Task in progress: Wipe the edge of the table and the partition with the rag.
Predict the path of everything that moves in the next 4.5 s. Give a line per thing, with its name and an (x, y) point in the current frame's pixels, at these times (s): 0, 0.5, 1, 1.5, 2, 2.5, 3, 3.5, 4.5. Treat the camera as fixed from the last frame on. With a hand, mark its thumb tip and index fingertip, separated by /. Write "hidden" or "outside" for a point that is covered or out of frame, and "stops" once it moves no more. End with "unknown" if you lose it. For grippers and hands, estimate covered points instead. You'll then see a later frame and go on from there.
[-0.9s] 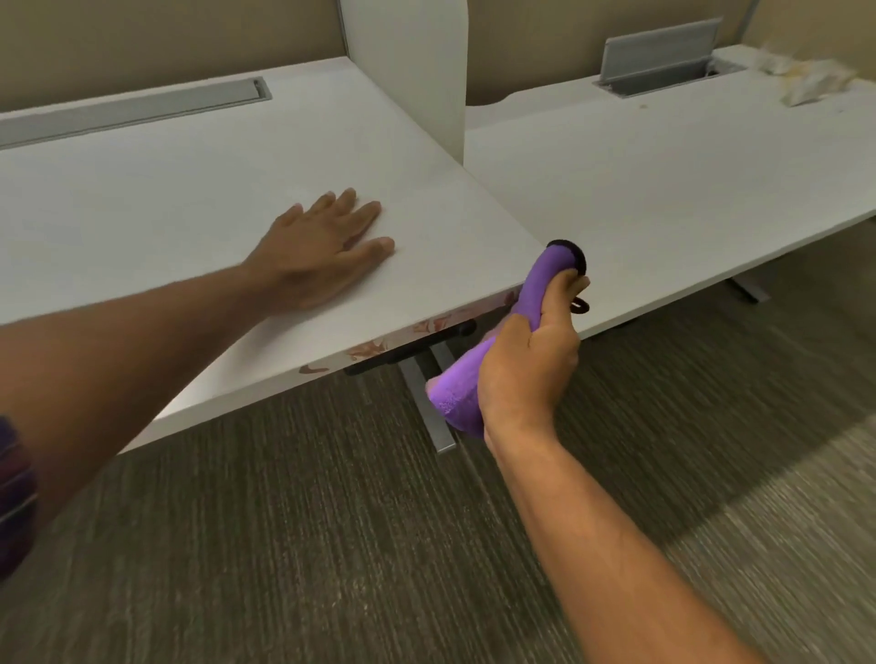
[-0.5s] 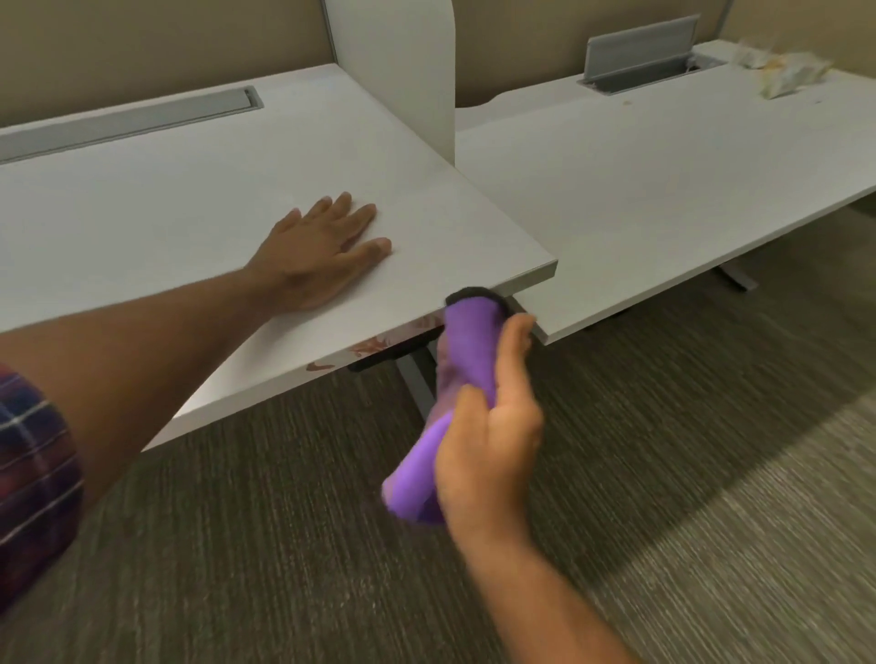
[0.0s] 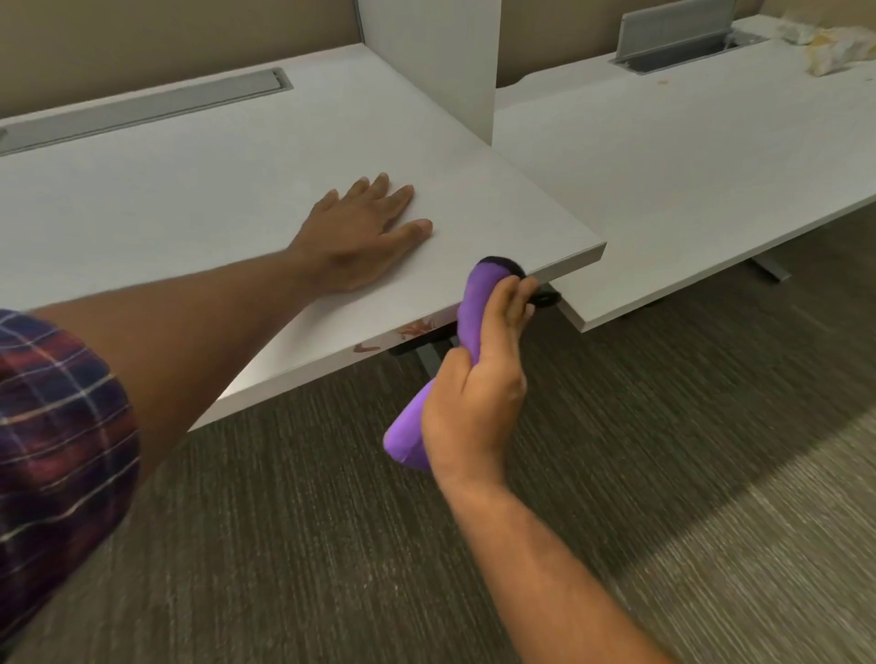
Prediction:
purple rag with black trim: (454, 359) (484, 334) (385, 423) (404, 378) (313, 460) (249, 458) (504, 360) (271, 441) (109, 600)
left hand: (423, 221)/(405, 183) (422, 221)/(405, 183) (417, 203)/(404, 189) (306, 247)/(299, 209) (305, 247)/(299, 209) (307, 246)/(302, 209) (305, 244)/(301, 209) (302, 244)/(298, 210) outside
right hand: (468, 351)/(512, 281) (501, 321)/(569, 274) (406, 402)/(468, 330) (405, 375)/(462, 313) (350, 444)/(398, 365) (273, 442)/(302, 361) (507, 367)/(583, 331) (278, 430)/(329, 369) (139, 557)/(250, 422)

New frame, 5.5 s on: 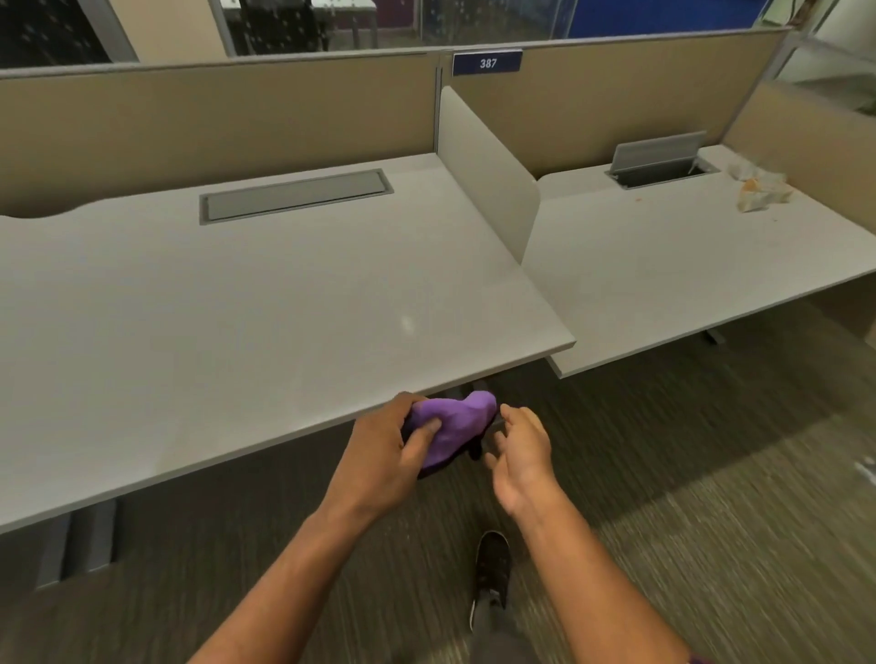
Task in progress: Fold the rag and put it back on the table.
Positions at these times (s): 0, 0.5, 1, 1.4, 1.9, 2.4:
purple rag with black trim: (450, 426) (478, 332) (450, 303) (429, 265) (410, 215) (405, 206)
left hand: (437, 416)/(440, 407) (454, 303)/(461, 305) (419, 298)/(404, 299) (395, 260)/(388, 261) (382, 212)/(378, 214) (379, 201)/(361, 200)
right hand: (496, 409)/(506, 403) (515, 302)/(496, 322) (480, 275)/(478, 286) (459, 243)/(461, 250) (438, 199)/(439, 210) (430, 192)/(437, 191)

